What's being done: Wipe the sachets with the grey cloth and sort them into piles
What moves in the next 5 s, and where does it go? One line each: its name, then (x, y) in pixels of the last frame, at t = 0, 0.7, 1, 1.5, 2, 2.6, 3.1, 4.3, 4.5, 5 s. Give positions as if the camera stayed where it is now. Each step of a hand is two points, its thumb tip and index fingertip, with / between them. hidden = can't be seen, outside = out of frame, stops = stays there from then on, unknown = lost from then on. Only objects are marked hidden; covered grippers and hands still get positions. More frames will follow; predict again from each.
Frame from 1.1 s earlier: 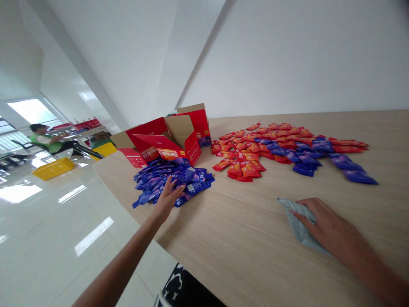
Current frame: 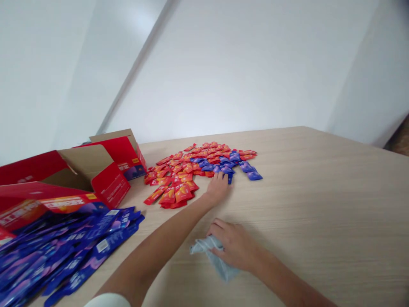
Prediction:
grey cloth: (216, 257) (217, 258) (215, 258) (228, 240) (235, 228) outside (198, 261) (196, 262) outside (212, 231)
blue sachet: hidden hidden hidden hidden (201, 300) outside (199, 303) (200, 300) (202, 284) (198, 294)
left hand: (232, 186)/(229, 178) (234, 171)/(230, 166) (234, 173)/(231, 168) (210, 191)/(214, 185) outside outside outside outside outside outside
right hand: (211, 252)/(208, 238) (210, 252)/(208, 237) (210, 253)/(210, 238) (221, 232)/(221, 223) (228, 222)/(229, 216) (198, 295)/(191, 280) (199, 259)/(196, 248) (200, 258)/(194, 249) outside/(181, 306) (214, 228)/(211, 218)

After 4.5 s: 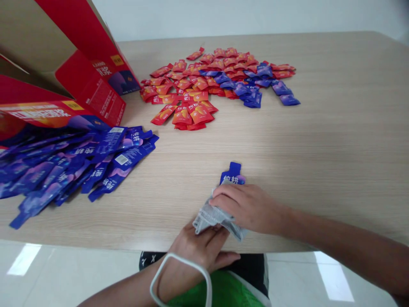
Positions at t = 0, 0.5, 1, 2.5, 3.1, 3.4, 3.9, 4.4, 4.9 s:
grey cloth: (217, 218) (240, 150) (253, 146) hidden (248, 166) (242, 163) (243, 163) (243, 162) (253, 155)
blue sachet: (231, 188) (230, 194) (234, 198) hidden hidden hidden hidden hidden hidden
left hand: (239, 255)/(232, 227) (239, 256)/(236, 224) (261, 230)/(242, 185) (106, 168)/(108, 156) (248, 144)/(237, 149) (254, 101)/(254, 89) (248, 90)/(243, 84) (247, 89)/(242, 82) (245, 164)/(226, 178)
right hand: (223, 204)/(214, 201) (243, 147)/(239, 138) (252, 138)/(253, 131) unknown

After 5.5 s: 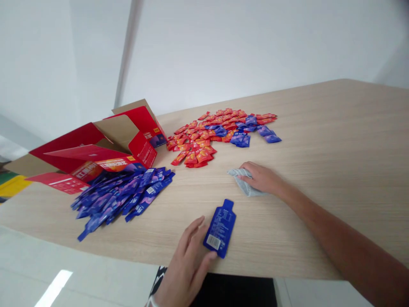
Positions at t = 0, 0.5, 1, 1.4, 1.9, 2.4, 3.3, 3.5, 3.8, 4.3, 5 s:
grey cloth: (244, 181) (235, 186) (224, 224) (217, 213) (221, 203) (226, 191) (215, 235) (224, 200) (233, 179) (243, 174) (245, 177)
blue sachet: (220, 229) (218, 222) (218, 216) (217, 222) (219, 217) (219, 216) (220, 209) (219, 217) (217, 213) (223, 215) (167, 191)
left hand: (209, 253)/(208, 226) (223, 275)/(225, 252) (228, 267)/(229, 243) (233, 287)/(229, 242) (231, 285)/(228, 242) (228, 280)/(228, 246) (229, 277)/(226, 248) (230, 278)/(227, 245) (228, 277)/(225, 243) (242, 238)/(223, 211) (167, 199)/(177, 186)
right hand: (240, 176)/(240, 172) (233, 181)/(231, 174) (223, 218)/(218, 212) (219, 209)/(213, 201) (222, 201)/(216, 193) (226, 187)/(222, 178) (218, 224)/(212, 223) (227, 196)/(222, 190) (236, 177)/(232, 169) (241, 169)/(244, 162) (242, 173)/(243, 167)

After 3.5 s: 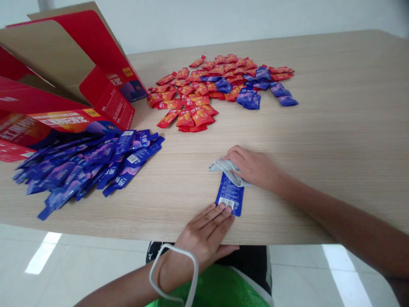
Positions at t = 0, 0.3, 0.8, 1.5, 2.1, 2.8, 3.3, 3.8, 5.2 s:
grey cloth: (228, 171) (241, 147) (254, 141) (255, 146) (250, 150) (248, 154) (245, 158) (247, 157) (261, 143)
blue sachet: (231, 193) (231, 190) (235, 189) (169, 158) (108, 142) hidden hidden hidden (116, 137)
left hand: (239, 249)/(236, 219) (240, 251)/(236, 219) (249, 210)/(228, 182) (158, 171)/(170, 155) (128, 152)/(123, 143) (235, 165)/(222, 166) (256, 101)/(252, 93) unknown
right hand: (232, 167)/(226, 160) (246, 145)/(241, 135) (254, 136)/(256, 127) (254, 141)/(252, 133) (249, 145)/(248, 139) unknown

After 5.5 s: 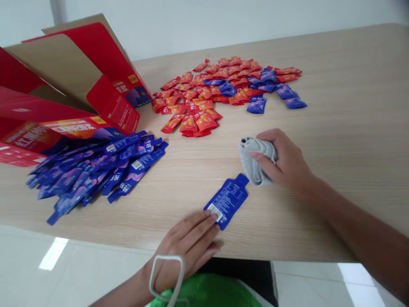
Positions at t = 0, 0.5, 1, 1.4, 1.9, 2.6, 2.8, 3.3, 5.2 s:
grey cloth: (258, 159) (230, 175) (221, 190) (212, 205) (235, 162) (244, 156) (253, 153) (256, 156) (252, 164)
blue sachet: (226, 202) (223, 201) (221, 204) (222, 198) (224, 198) (224, 198) (225, 199) (234, 188) hidden
left hand: (215, 249)/(221, 228) (230, 266)/(224, 225) (229, 263)/(224, 224) (228, 262)/(223, 225) (229, 262)/(223, 223) (230, 268)/(224, 223) (228, 232)/(224, 202) (234, 204)/(227, 183) (111, 172)/(120, 163)
right hand: (254, 155)/(255, 143) (232, 174)/(228, 166) (225, 187)/(220, 180) (224, 194)/(215, 188) (241, 163)/(233, 154) (248, 154)/(243, 145) (254, 148)/(252, 139) (256, 151)/(255, 142) (251, 158)/(248, 150)

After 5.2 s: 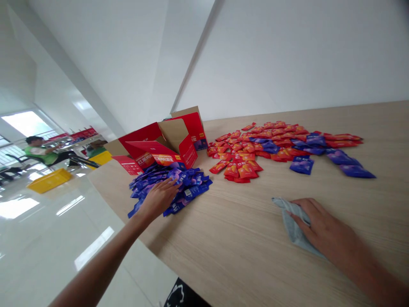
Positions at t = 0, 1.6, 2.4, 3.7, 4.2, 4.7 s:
grey cloth: (295, 225) (295, 223) (323, 214) (298, 218) (266, 226) (255, 249)
blue sachet: (302, 165) hidden (273, 255) (268, 251) (263, 252) (259, 259)
right hand: (293, 216)/(291, 207) (295, 215)/(290, 206) (317, 205)/(317, 204) (295, 212)/(293, 201) (269, 224)/(263, 214) (260, 244)/(252, 236)

